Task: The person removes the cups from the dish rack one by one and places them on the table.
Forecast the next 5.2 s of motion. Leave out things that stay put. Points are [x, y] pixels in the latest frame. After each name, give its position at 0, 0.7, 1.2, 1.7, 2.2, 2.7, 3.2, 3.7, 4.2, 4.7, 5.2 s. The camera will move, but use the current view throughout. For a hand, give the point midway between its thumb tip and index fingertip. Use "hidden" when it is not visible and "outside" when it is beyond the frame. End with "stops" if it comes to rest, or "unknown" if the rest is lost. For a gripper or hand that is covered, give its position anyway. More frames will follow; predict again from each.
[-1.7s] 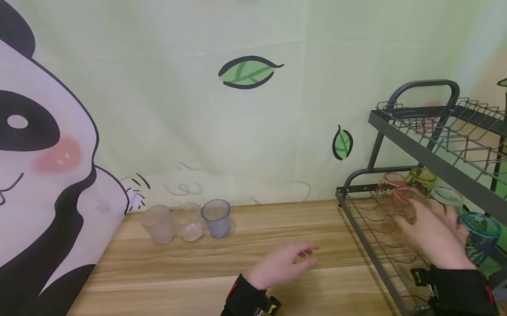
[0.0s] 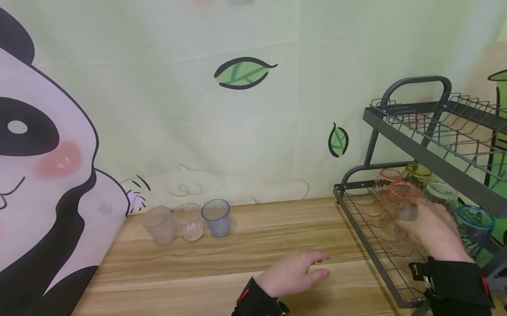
clear faceted glass cup: [404, 219] [378, 206] [332, 218] [313, 217] [297, 220] [289, 223] [283, 226] [263, 220] [253, 218] [249, 219] [248, 217]
left hand: [322, 256] [312, 240] [298, 214] [282, 205] [279, 207] [276, 208] [277, 212] [266, 209] [259, 206] [256, 206] [254, 205]
right hand: [388, 207] [365, 190] [321, 199] [307, 197] [301, 200] [295, 207] [302, 207] [301, 209] [306, 210] [313, 208] [310, 209]

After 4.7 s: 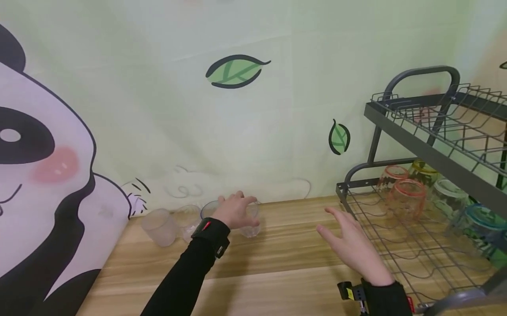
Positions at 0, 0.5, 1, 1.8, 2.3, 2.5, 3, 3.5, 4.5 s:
clear faceted glass cup: [249, 220] [246, 219] [244, 219] [235, 217] stops
red translucent glass cup: [406, 201] [406, 201] [406, 201] [406, 201] [406, 201] [406, 201] [399, 199] [394, 198] [380, 185]
left hand: [256, 207] [254, 206] [254, 206] [259, 191] [280, 208] [280, 212] [287, 217] [286, 222] [272, 223]
right hand: [313, 209] [310, 210] [309, 212] [329, 208] [349, 196] [360, 191] [377, 182] [380, 191] [371, 165]

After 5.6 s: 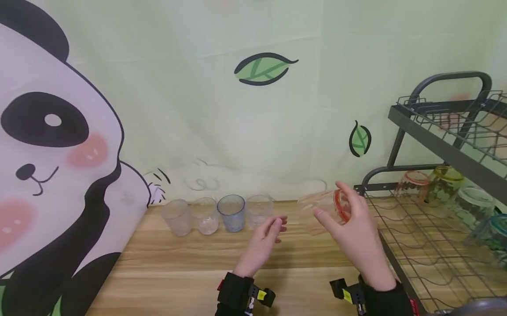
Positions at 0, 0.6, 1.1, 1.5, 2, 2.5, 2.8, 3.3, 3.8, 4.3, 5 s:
red translucent glass cup: [326, 211] [304, 214] [292, 217] [290, 219] [289, 216] [281, 214] [284, 216] [289, 204] [294, 208] [295, 212] [294, 213]
left hand: [279, 214] [271, 205] [276, 210] [275, 210] [275, 210] [272, 206] [283, 207] [290, 196] [294, 197] [295, 202] [295, 203]
right hand: [317, 191] [299, 195] [289, 198] [290, 198] [290, 201] [296, 206] [302, 210] [306, 209] [320, 215] [332, 203] [334, 205]

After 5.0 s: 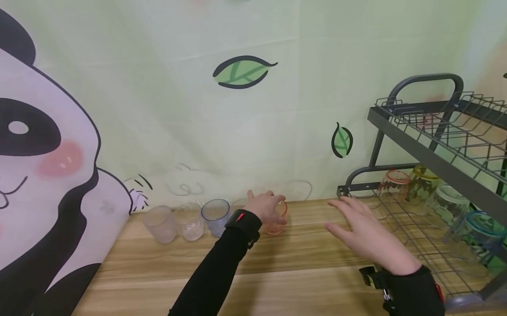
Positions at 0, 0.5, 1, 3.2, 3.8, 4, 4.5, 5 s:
red translucent glass cup: [394, 187] [394, 187] [394, 187] hidden [363, 173] [356, 176] [330, 182] [294, 208]
left hand: [280, 206] [285, 199] [287, 195] [280, 221] [281, 221] [281, 222] [282, 220] [270, 208]
right hand: [317, 207] [321, 205] [341, 189] unknown

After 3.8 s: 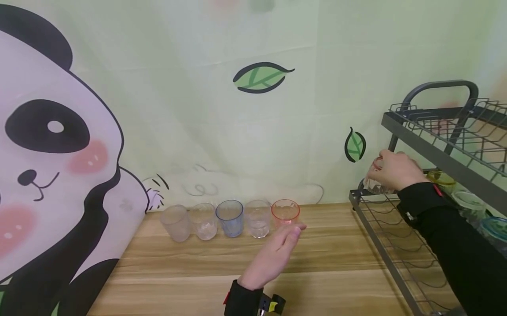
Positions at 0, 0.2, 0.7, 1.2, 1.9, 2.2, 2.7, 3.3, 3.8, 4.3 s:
red translucent glass cup: [377, 176] [371, 178] [345, 183] [311, 207] [302, 217] [299, 221] [290, 225] [279, 229] [258, 236] [201, 243]
left hand: [296, 221] [296, 222] [297, 220] [285, 208] [277, 204] [278, 207] [275, 208] [275, 213] [259, 223] [208, 227]
right hand: [363, 169] [356, 169] [331, 173] [301, 191] [292, 202] [292, 206] [290, 214] [298, 213] [304, 212] [306, 212]

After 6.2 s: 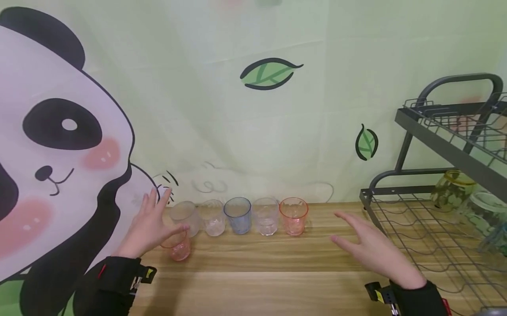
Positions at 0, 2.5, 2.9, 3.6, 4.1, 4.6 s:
blue translucent glass cup: [499, 240] hidden [391, 196] [315, 210] [299, 221] [284, 232]
left hand: [183, 203] [269, 248] [278, 243] [280, 226] [279, 220] [275, 213]

